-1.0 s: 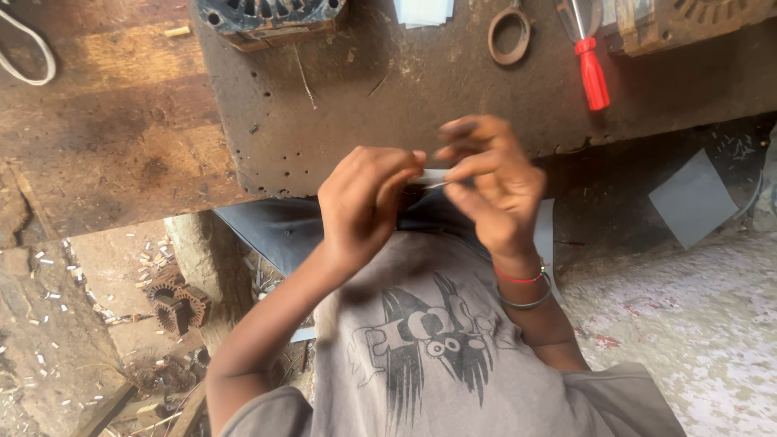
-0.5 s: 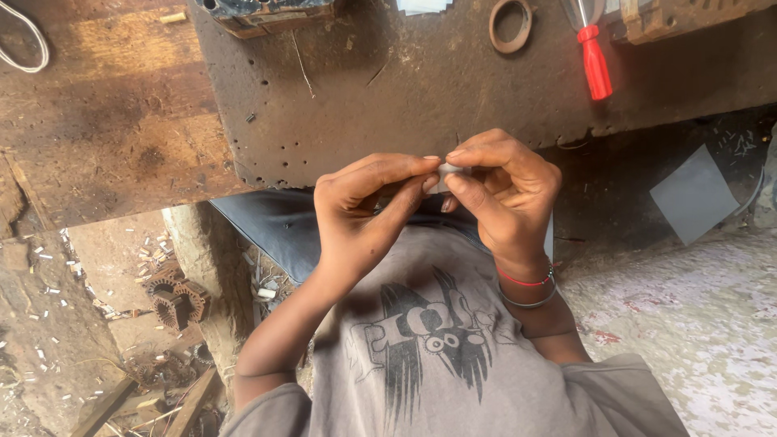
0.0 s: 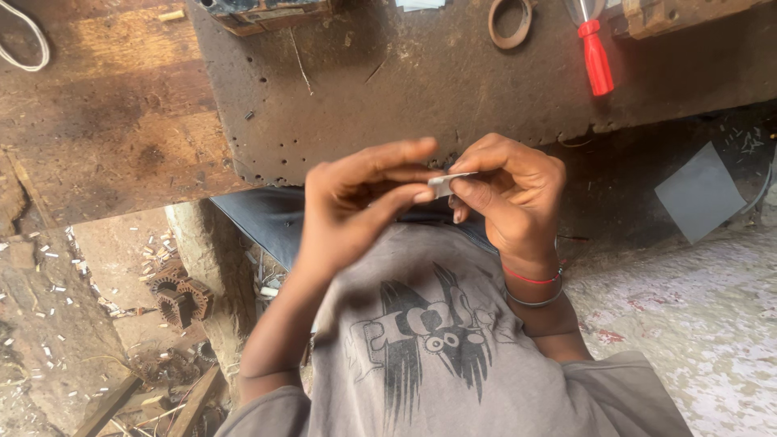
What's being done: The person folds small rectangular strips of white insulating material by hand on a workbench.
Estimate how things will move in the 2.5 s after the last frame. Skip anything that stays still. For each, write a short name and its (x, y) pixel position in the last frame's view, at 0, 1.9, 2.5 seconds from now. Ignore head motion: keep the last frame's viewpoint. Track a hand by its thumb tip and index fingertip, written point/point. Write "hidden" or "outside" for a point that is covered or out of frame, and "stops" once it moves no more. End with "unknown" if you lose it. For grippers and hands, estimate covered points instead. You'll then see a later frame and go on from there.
folded white insulating strip: (446, 183) (481, 92) (492, 92)
right hand: (456, 178)/(458, 172) (487, 94)/(487, 82) (497, 97)/(501, 85)

